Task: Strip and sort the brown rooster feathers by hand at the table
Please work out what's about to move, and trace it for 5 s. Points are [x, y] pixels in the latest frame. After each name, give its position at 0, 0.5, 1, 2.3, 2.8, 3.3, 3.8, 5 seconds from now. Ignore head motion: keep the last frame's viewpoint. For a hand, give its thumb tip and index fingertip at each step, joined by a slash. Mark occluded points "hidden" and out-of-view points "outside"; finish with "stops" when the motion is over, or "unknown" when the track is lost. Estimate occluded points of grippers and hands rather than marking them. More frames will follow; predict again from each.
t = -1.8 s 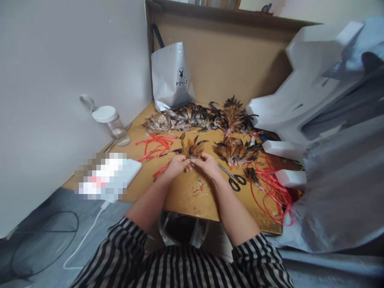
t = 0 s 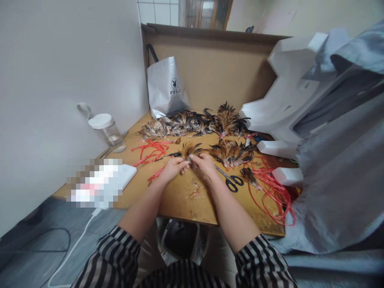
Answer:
small bunch of brown feathers: [190, 152] [180, 148] [182, 148] [184, 149] [185, 149] [190, 154] stops
left hand: [189, 162]/[188, 167] [184, 157]/[184, 160] [184, 157]/[186, 160] [186, 162]/[189, 161] [186, 159]/[188, 161] [192, 164]/[192, 167] [187, 161]/[188, 162] [189, 162]/[188, 166]
right hand: [191, 155]/[193, 160] [201, 160]/[201, 163] [199, 167]/[198, 168] [191, 162]/[190, 161] [192, 158]/[193, 160] [193, 161]/[196, 163] [192, 158]/[193, 160] [190, 159]/[192, 161]

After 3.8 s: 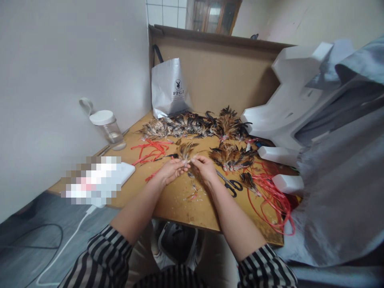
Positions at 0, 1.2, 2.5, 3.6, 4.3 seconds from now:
right hand: [191, 159]/[193, 162] [190, 161]/[191, 162] [190, 160]/[191, 160] [190, 160]/[192, 162] [186, 166]/[186, 162]

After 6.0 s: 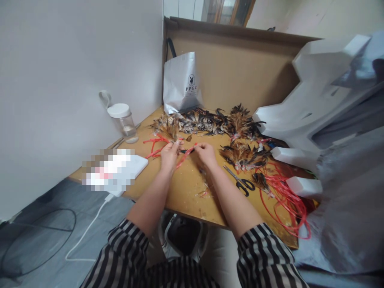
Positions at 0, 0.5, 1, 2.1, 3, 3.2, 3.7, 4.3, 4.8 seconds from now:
small bunch of brown feathers: [171, 131] [188, 145] [199, 149] [194, 144] [188, 140] [184, 139] [178, 138] [194, 142] [183, 138]
short red plastic ribbon: [185, 156] [198, 158] [200, 169] [195, 165] [194, 158] [193, 148] [177, 162] hidden hidden
left hand: [179, 142]/[181, 142] [193, 154]/[195, 154] [200, 160]/[197, 163] [198, 154]/[192, 160] [194, 151]/[191, 155] [190, 149]/[190, 151] [182, 150]/[180, 151] [196, 153]/[197, 152] [187, 150]/[189, 150]
right hand: [194, 147]/[193, 150] [209, 147]/[209, 150] [207, 152]/[206, 153] [197, 157]/[197, 159] [202, 154]/[202, 155] [212, 148]/[212, 148] [221, 145]/[223, 146] [209, 149]/[207, 151] [204, 160]/[204, 164]

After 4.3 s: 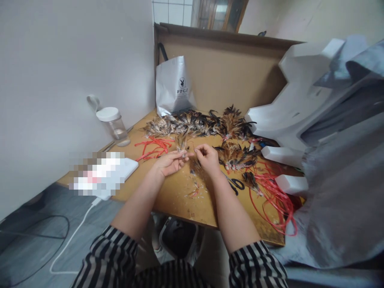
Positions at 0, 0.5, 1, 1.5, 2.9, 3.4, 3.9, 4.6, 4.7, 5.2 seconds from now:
small bunch of brown feathers: [182, 144] [172, 140] [183, 149] [183, 148] [200, 160] [187, 150] [188, 148] [200, 163] [202, 162] [189, 148]
left hand: [184, 154]/[186, 153] [176, 152]/[177, 151] [183, 161]/[184, 162] [186, 159]/[184, 163] [196, 168]/[193, 173] [189, 158]/[188, 161] [185, 158]/[186, 160] [194, 171]/[193, 176] [194, 168]/[193, 173] [188, 157]/[188, 159]
right hand: [197, 151]/[196, 152] [193, 161]/[193, 165] [195, 158]/[195, 160] [194, 161]/[192, 164] [196, 161]/[196, 164] [189, 160]/[189, 163] [189, 160]/[189, 165] [194, 164]/[195, 166] [195, 162]/[196, 164] [189, 157]/[191, 159]

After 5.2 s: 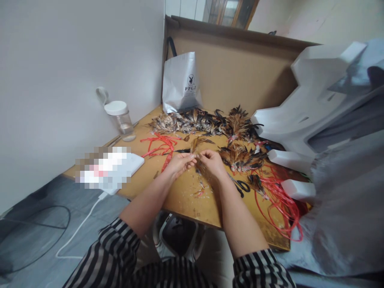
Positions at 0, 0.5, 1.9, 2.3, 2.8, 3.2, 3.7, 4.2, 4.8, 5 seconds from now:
small bunch of brown feathers: [197, 146] [196, 149] [203, 146] [201, 146] [202, 147] [198, 147] [195, 153] [195, 156] [189, 155] [189, 155]
left hand: [196, 156]/[195, 158] [194, 157]/[193, 161] [198, 161]/[200, 163] [194, 156]/[194, 160] [189, 152]/[190, 154] [189, 150]/[190, 154] [196, 162]/[194, 163] [194, 168]/[193, 166] [194, 165]/[191, 166] [194, 165]/[191, 166]
right hand: [197, 156]/[198, 158] [197, 160]/[195, 163] [200, 156]/[203, 161] [199, 156]/[206, 161] [200, 156]/[204, 160] [196, 158]/[201, 161] [193, 162]/[198, 167] [193, 163]/[195, 167] [194, 165]/[191, 162] [192, 166]/[190, 164]

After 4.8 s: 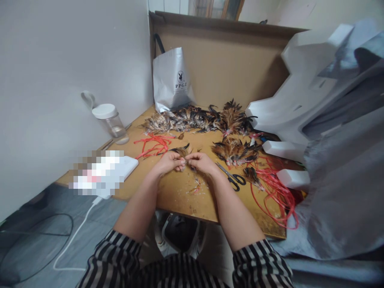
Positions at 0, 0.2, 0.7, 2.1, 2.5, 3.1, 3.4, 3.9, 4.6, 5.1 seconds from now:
right hand: [187, 162]/[185, 160] [186, 164]/[184, 162] [187, 164]/[185, 163] [187, 161]/[184, 163] [188, 163]/[185, 163] [186, 164]/[184, 165] [186, 163]/[184, 165] [187, 165]/[185, 167] [186, 164]/[183, 167] [184, 168]/[182, 169]

